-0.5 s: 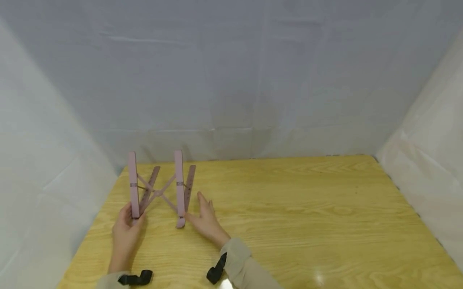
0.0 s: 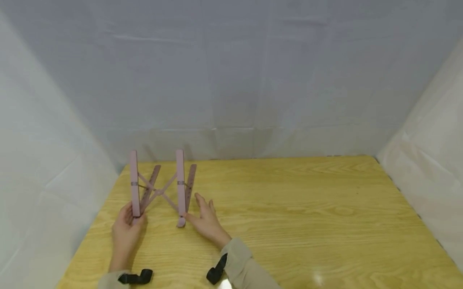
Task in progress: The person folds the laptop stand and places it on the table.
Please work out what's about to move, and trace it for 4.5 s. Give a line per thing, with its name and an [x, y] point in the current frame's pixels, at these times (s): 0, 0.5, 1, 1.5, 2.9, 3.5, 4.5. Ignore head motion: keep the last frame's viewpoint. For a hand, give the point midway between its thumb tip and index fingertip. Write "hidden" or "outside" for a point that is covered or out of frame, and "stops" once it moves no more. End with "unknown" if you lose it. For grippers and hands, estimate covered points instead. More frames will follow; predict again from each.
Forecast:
pink folding laptop stand: [159, 192] [159, 192] [159, 192] [159, 192] [169, 196] [174, 197] [182, 197]
left hand: [137, 205] [136, 206] [136, 206] [134, 207] [144, 209] [147, 209] [157, 209]
right hand: [186, 200] [183, 203] [176, 207] [177, 207] [188, 212] [192, 214] [200, 213]

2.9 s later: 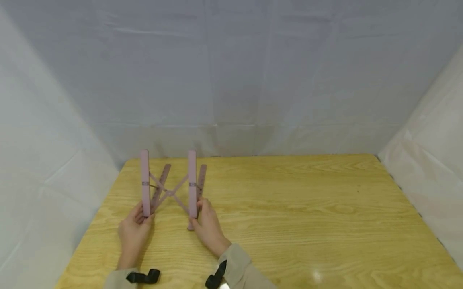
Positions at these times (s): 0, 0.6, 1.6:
pink folding laptop stand: [170, 193] [175, 194] [183, 193]
left hand: [145, 206] [149, 206] [158, 206]
right hand: [189, 209] [193, 210] [201, 210]

